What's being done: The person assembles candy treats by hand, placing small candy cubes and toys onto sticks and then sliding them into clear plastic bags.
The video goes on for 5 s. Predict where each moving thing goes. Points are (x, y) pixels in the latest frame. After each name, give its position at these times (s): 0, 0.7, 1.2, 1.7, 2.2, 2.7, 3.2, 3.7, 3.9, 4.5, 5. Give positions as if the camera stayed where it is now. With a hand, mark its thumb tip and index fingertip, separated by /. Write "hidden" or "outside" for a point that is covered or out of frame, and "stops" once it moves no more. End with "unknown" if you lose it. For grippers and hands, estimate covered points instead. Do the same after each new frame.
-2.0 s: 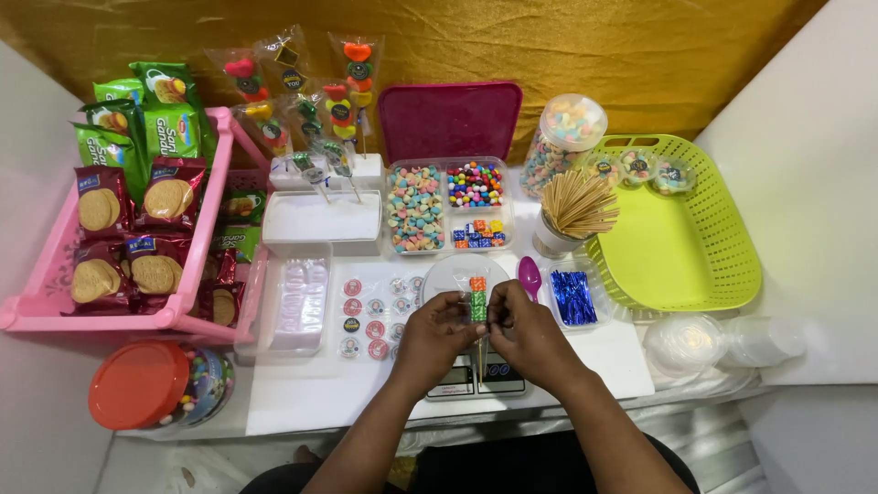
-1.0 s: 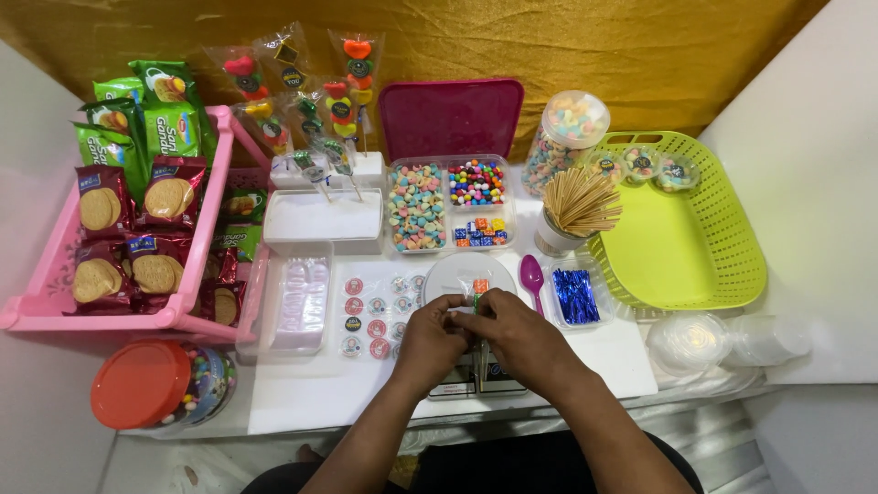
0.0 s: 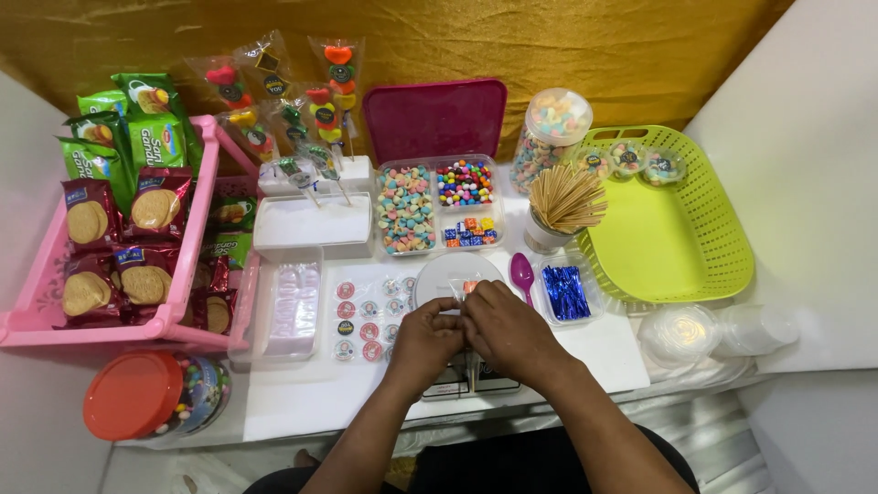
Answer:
bagged candy cube skewer: (469, 294) (462, 309) (462, 308) (464, 308) (467, 311) (465, 311) (462, 311) (477, 318) (463, 309) stops
left hand: (476, 334)/(466, 307) (473, 319)/(457, 299) (472, 320)/(456, 303) (473, 320)/(450, 277) (475, 328)/(465, 299) (474, 329)/(464, 304) (469, 324)/(460, 297) (480, 333)/(479, 307) (468, 326)/(462, 302) stops
right hand: (465, 323)/(472, 321) (472, 319)/(467, 298) (479, 316)/(469, 316) (484, 313)/(474, 311) (486, 316)/(483, 314) (499, 311)/(485, 296) (482, 320)/(472, 317) (488, 329)/(485, 329) (499, 317)/(488, 303) (476, 316)/(475, 324) (484, 322)/(472, 309)

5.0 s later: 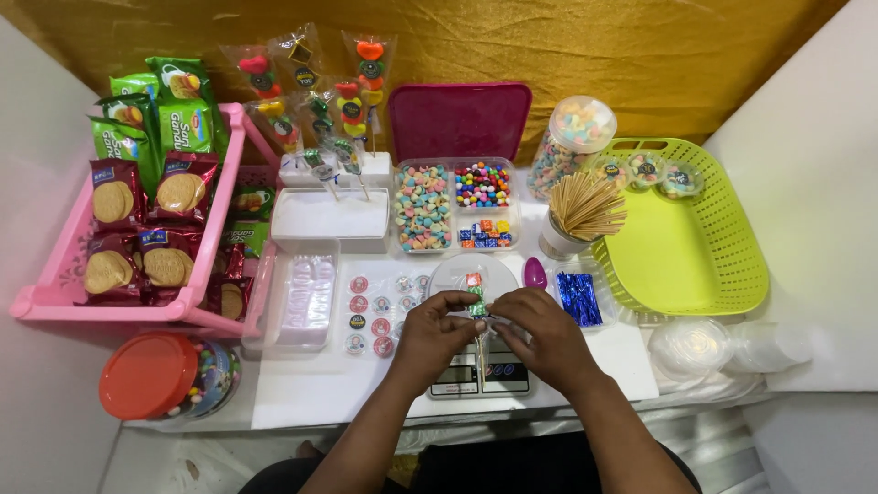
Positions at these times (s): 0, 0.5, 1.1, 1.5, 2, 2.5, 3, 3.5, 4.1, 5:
left hand: (483, 327)/(475, 302) (487, 332)/(487, 307) (481, 328)/(473, 302) (482, 327)/(475, 301) (482, 321)/(473, 294) (479, 319)/(471, 293) (482, 324)/(474, 300) (476, 317)/(458, 292) (417, 286)/(414, 271) (410, 286)/(415, 277)
right hand: (498, 324)/(487, 310) (495, 326)/(498, 330) (491, 321)/(487, 323) (498, 317)/(494, 311) (489, 311)/(486, 314) (491, 322)/(485, 315) (491, 312)/(489, 312) (488, 311)/(481, 316) (492, 308)/(489, 316) (492, 307)/(492, 315)

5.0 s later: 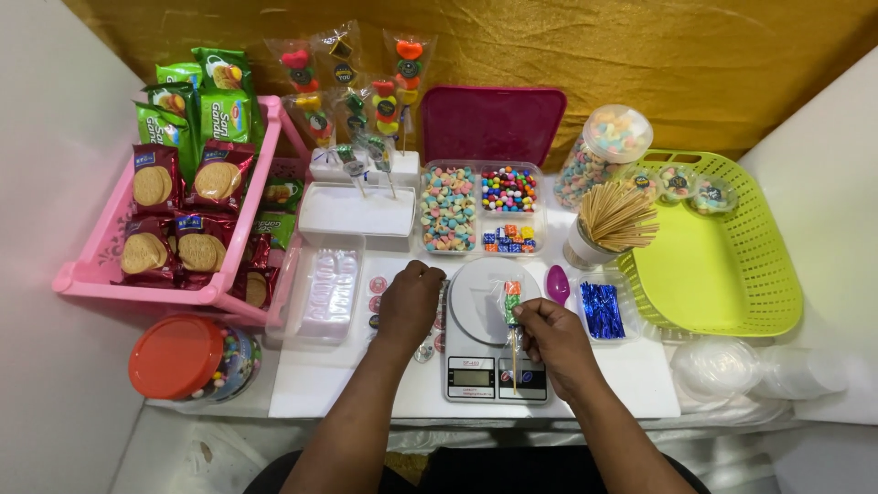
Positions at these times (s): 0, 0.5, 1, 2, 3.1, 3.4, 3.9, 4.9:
round white sticker: hidden hidden hidden (485, 299) (499, 305) (499, 304) (503, 307) (505, 300)
left hand: (433, 286)/(439, 277) (435, 290)/(439, 287) (437, 295)/(434, 291) (487, 300)/(490, 294) (501, 304)/(504, 298) (500, 306)/(498, 297) (502, 304)/(502, 295) (503, 311)/(502, 290)

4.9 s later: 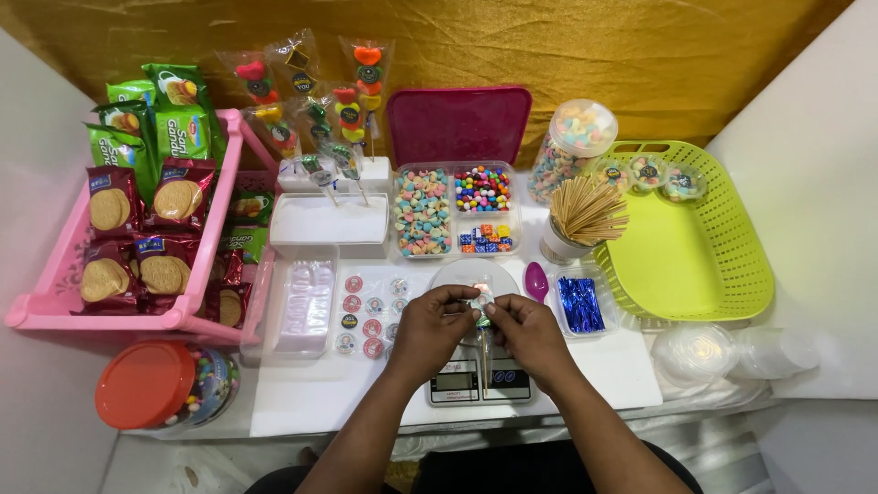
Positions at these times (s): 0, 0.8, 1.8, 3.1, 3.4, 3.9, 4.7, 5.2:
left hand: (479, 312)/(477, 290) (468, 302)/(467, 277) (340, 256)/(340, 245) (345, 257)/(346, 248) (372, 261)/(374, 253) (459, 305)/(462, 291) (465, 295)/(441, 293) (471, 299)/(460, 292)
right hand: (487, 304)/(481, 314) (488, 315)/(484, 306) (561, 284)/(555, 276) (570, 276)/(562, 272) (555, 280)/(548, 276) (492, 309)/(490, 300) (487, 314)/(473, 307) (488, 317)/(473, 311)

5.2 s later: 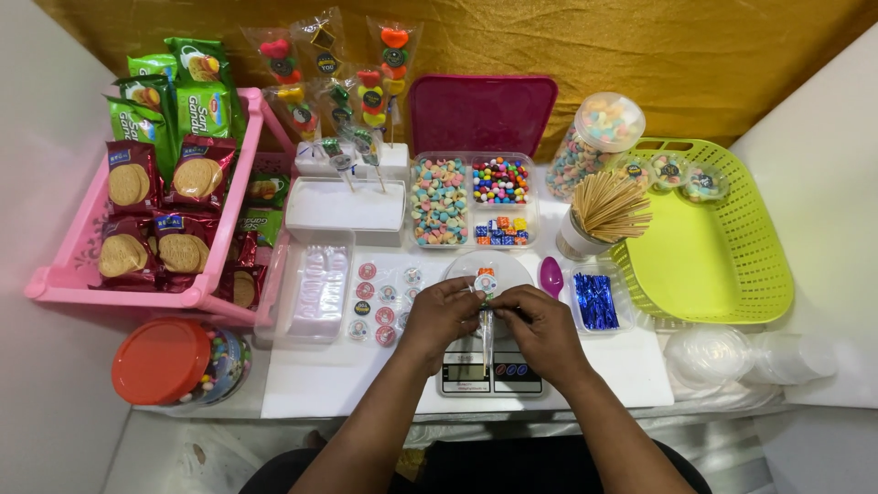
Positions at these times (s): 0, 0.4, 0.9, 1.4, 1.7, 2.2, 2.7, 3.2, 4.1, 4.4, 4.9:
bagged candy cube skewer: (486, 302) (480, 305) (489, 306) (477, 303) (485, 303) (497, 316) (485, 298) (293, 177) (299, 157) stops
round white sticker: (484, 284) hidden hidden hidden hidden (498, 303) (484, 288) (284, 168) (294, 152) stops
left hand: (487, 290)/(474, 283) (488, 287)/(480, 289) (491, 295)/(484, 285) (480, 284)/(476, 287) (491, 288)/(485, 277) (492, 290)/(495, 291) (496, 302)/(485, 288) (294, 171)/(285, 157) (312, 166)/(300, 144) (319, 175)/(317, 169) (315, 178)/(314, 170)
right hand: (503, 309)/(489, 303) (497, 320)/(488, 311) (498, 319)/(499, 311) (494, 318)/(486, 310) (502, 310)/(495, 315) (509, 301)/(504, 303) (517, 292)/(507, 291) stops

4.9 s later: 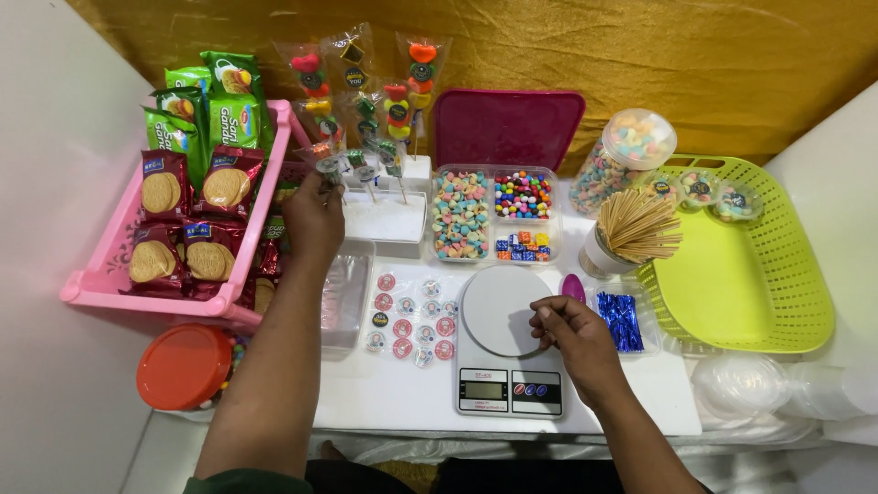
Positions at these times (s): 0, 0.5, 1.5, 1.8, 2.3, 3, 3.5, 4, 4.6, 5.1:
bare wooden stick: hidden hidden hidden hidden hidden (491, 307) (499, 333) (565, 330) (575, 294) (560, 313)
left hand: (340, 189)/(339, 181) (339, 195)/(341, 192) (409, 270)/(387, 241) (449, 285)/(445, 265) (461, 291)/(460, 274) (472, 294)/(476, 270) (482, 296)/(486, 290) (507, 246)/(516, 231) (506, 249)/(521, 236) (515, 242)/(522, 229)
right hand: (542, 312)/(534, 310) (542, 312)/(533, 310) (588, 295)/(583, 287) (655, 261)/(663, 247) (656, 242)/(657, 242) (530, 346)/(529, 343) (518, 363)/(510, 347) (566, 339)/(559, 328) (573, 328)/(569, 318) (564, 334)/(557, 322)

